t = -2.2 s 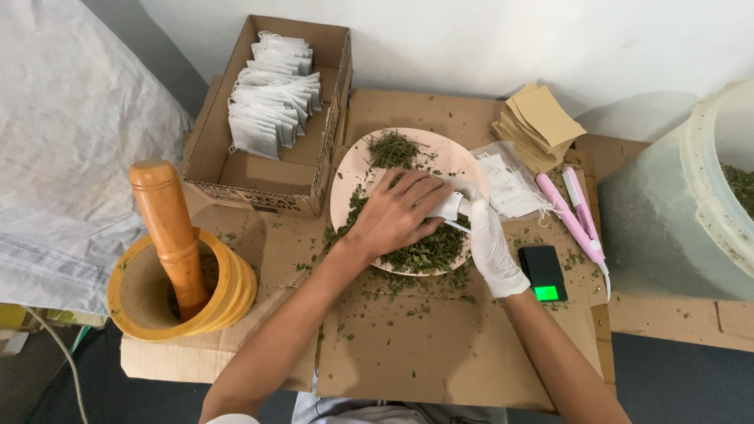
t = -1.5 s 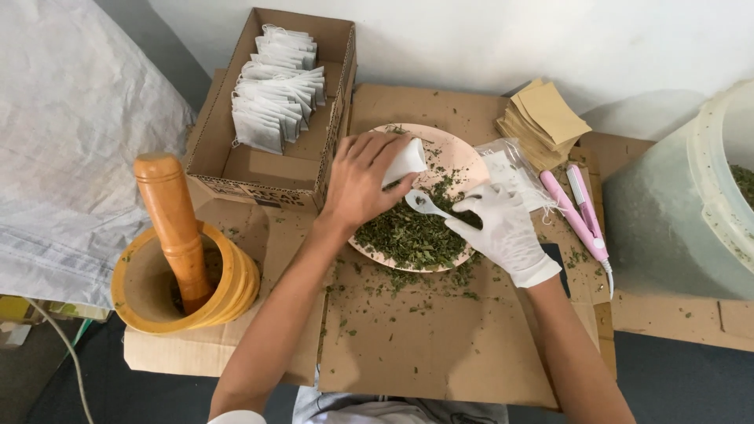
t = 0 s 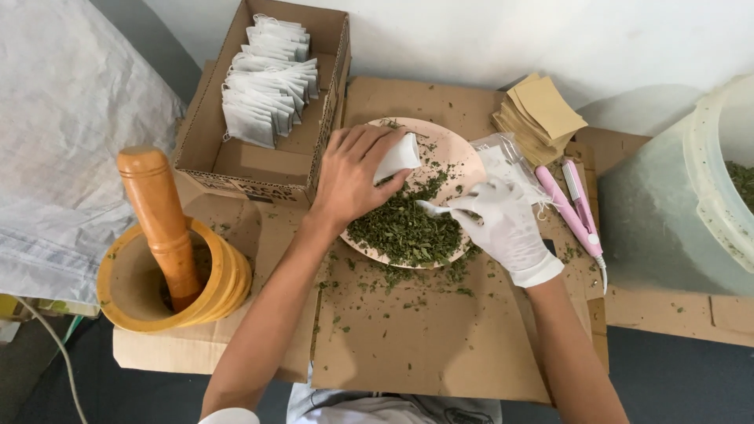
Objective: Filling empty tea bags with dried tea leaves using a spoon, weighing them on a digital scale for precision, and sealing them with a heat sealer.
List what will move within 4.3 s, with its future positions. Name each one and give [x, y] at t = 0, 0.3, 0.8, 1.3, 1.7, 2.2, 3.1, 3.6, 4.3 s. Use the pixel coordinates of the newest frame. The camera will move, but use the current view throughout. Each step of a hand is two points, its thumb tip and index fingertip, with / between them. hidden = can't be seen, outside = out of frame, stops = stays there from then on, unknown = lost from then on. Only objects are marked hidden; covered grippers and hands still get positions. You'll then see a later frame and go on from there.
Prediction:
white tea bag: [398, 157] [398, 157] [399, 157] [401, 158] [401, 158] [401, 158] [405, 164] [421, 184] [438, 191]
white plastic spoon: [449, 210] [457, 205] [457, 196] [490, 189] [457, 192] [459, 182] [472, 184] [508, 174] [466, 196]
left hand: [411, 168]/[405, 132] [410, 168]/[405, 133] [410, 168]/[405, 133] [410, 172]/[405, 133] [410, 172]/[406, 133] [410, 173]/[407, 132] [413, 180]/[410, 137] [430, 201]/[430, 161] [444, 209]/[448, 172]
right hand: [451, 209]/[454, 209] [461, 212]/[460, 200] [461, 199]/[466, 188] [504, 172]/[497, 177] [472, 184]/[464, 184] [478, 179]/[475, 177] [497, 169]/[484, 172] [552, 163]/[530, 169] [475, 199]/[475, 195]

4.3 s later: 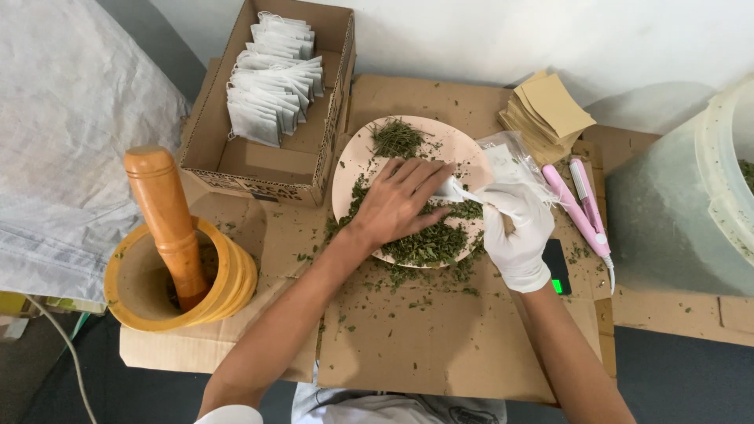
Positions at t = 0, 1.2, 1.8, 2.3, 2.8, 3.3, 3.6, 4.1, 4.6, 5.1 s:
white tea bag: [443, 190] [435, 174] [401, 149] [401, 147] [403, 149] [405, 150] [405, 150] [406, 151] [412, 158] [434, 189]
white plastic spoon: [476, 198] [480, 186] [435, 208] [457, 200] [473, 189] [484, 173] [453, 194] [492, 188] [492, 179] [518, 174]
left hand: [449, 208]/[454, 171] [431, 181]/[436, 152] [409, 156]/[397, 121] [410, 157]/[398, 117] [414, 159]/[401, 119] [414, 160]/[401, 121] [415, 161]/[402, 121] [415, 163]/[402, 123] [420, 172]/[410, 129] [439, 206]/[443, 162]
right hand: [482, 199]/[481, 195] [501, 191]/[496, 187] [453, 193]/[448, 192] [478, 182]/[470, 183] [488, 175]/[481, 179] [494, 171]/[491, 166] [467, 186]/[461, 183] [507, 172]/[502, 172] [512, 169]/[502, 170] [557, 163]/[539, 170]

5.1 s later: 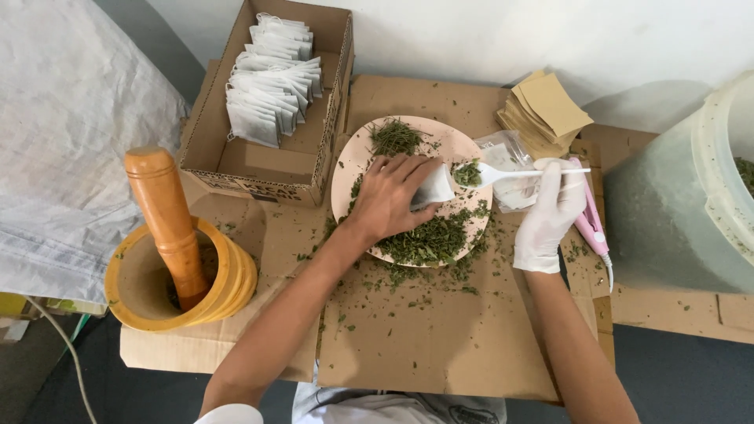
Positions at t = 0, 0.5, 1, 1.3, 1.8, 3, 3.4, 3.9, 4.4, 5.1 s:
white tea bag: [432, 188] [441, 196] [434, 188] [407, 161] [400, 156] [403, 159] [418, 176] [437, 198] [435, 193] [406, 163]
white plastic spoon: [516, 173] [485, 192] [482, 194] [482, 180] [497, 177] [470, 188] [506, 175] [497, 181] [468, 198] [462, 191]
left hand: [438, 205]/[441, 162] [442, 210]/[453, 173] [435, 200]/[444, 165] [416, 175]/[415, 136] [406, 168]/[405, 129] [411, 171]/[409, 132] [426, 189]/[428, 149] [442, 210]/[449, 174] [440, 206]/[447, 171] [416, 176]/[413, 139]
right hand: [554, 161]/[536, 168] [501, 183]/[490, 188] [499, 195]/[493, 192] [507, 171]/[496, 175] [515, 167]/[508, 166] [485, 178]/[479, 177] [531, 161]/[520, 165] [520, 170]/[507, 176] [470, 195]/[470, 195] [482, 175]/[476, 182]

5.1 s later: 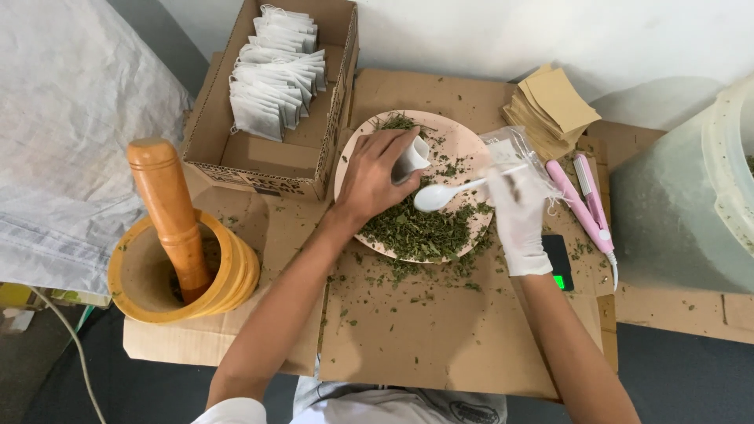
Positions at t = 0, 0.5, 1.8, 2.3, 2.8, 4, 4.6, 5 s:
white tea bag: [410, 158] [409, 157] [440, 192] [440, 198] [427, 175] [457, 194] [452, 199] [452, 201]
white plastic spoon: [467, 186] [487, 182] [511, 174] [494, 183] [515, 163] [464, 220] stops
left hand: [420, 171]/[418, 133] [419, 169]/[416, 130] [447, 204]/[452, 165] [442, 183]/[451, 167] [424, 156]/[428, 143] [446, 178]/[454, 176] [451, 186]/[446, 196] [449, 183]/[444, 194]
right hand: [488, 170]/[481, 177] [505, 166]/[496, 169] [542, 165]/[524, 170] [516, 176]/[501, 182] [540, 165]/[529, 163] [471, 185]/[475, 181] [474, 186]/[477, 182] [480, 184]/[482, 181]

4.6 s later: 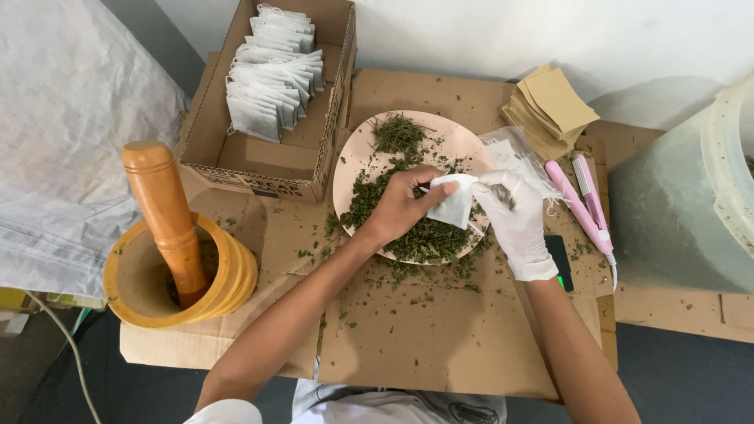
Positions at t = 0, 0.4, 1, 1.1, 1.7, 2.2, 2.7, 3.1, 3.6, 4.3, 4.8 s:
white tea bag: [452, 200] [452, 202] [456, 194] [456, 194] [463, 186] [457, 193] [452, 195] [457, 196] [448, 202] [450, 202] [460, 188]
left hand: [452, 187]/[447, 197] [450, 184]/[444, 195] [459, 207]/[463, 180] [459, 205]/[463, 179] [461, 205]/[467, 192] [455, 186]/[463, 186] [454, 190]/[456, 194] [455, 189]/[457, 202] [457, 203]/[462, 200] [455, 192]/[456, 210] [456, 207]/[463, 187]
right hand: [474, 187]/[477, 183] [480, 185]/[483, 182] [477, 180]/[484, 177] [477, 181]/[483, 179] [487, 178]/[497, 175] [475, 185]/[483, 181] [474, 186]/[477, 182] [472, 185]/[474, 184] [468, 189]/[469, 189] [471, 187]/[473, 189] [485, 179]/[488, 183]

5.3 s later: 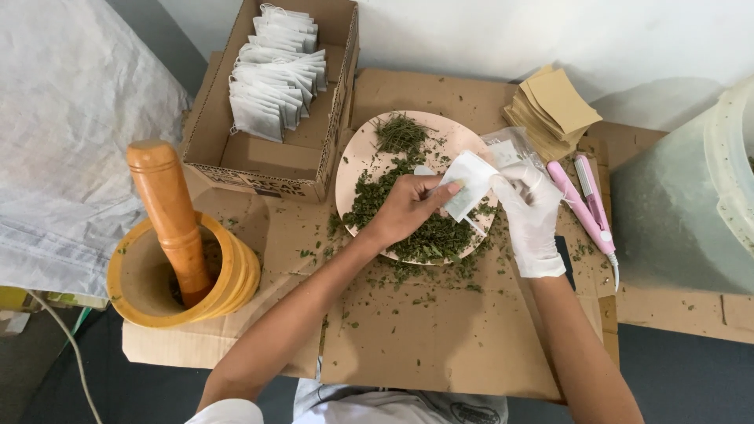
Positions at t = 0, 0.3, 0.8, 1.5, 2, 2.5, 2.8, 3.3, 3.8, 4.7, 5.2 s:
white tea bag: [467, 184] [465, 183] [464, 183] [491, 201] [576, 247] [576, 256] [578, 257] [578, 257] [578, 257] [487, 204] [456, 187]
left hand: [448, 186]/[457, 199] [439, 172]/[445, 204] [459, 187]/[464, 198] [475, 186]/[476, 202] [565, 231]/[563, 235] [564, 232]/[566, 224] [562, 223]/[565, 217] [533, 221]/[540, 218] [538, 225]/[544, 224] [501, 234]/[498, 166] [462, 207]/[459, 159]
right hand: [491, 176]/[495, 179] [494, 175]/[497, 178] [490, 175]/[495, 181] [515, 193]/[516, 189] [597, 249]/[597, 245] [599, 262]/[602, 266] [629, 264]/[628, 273] [626, 263]/[623, 275] [617, 263]/[614, 272] [503, 210]/[508, 204] [477, 188]/[475, 183]

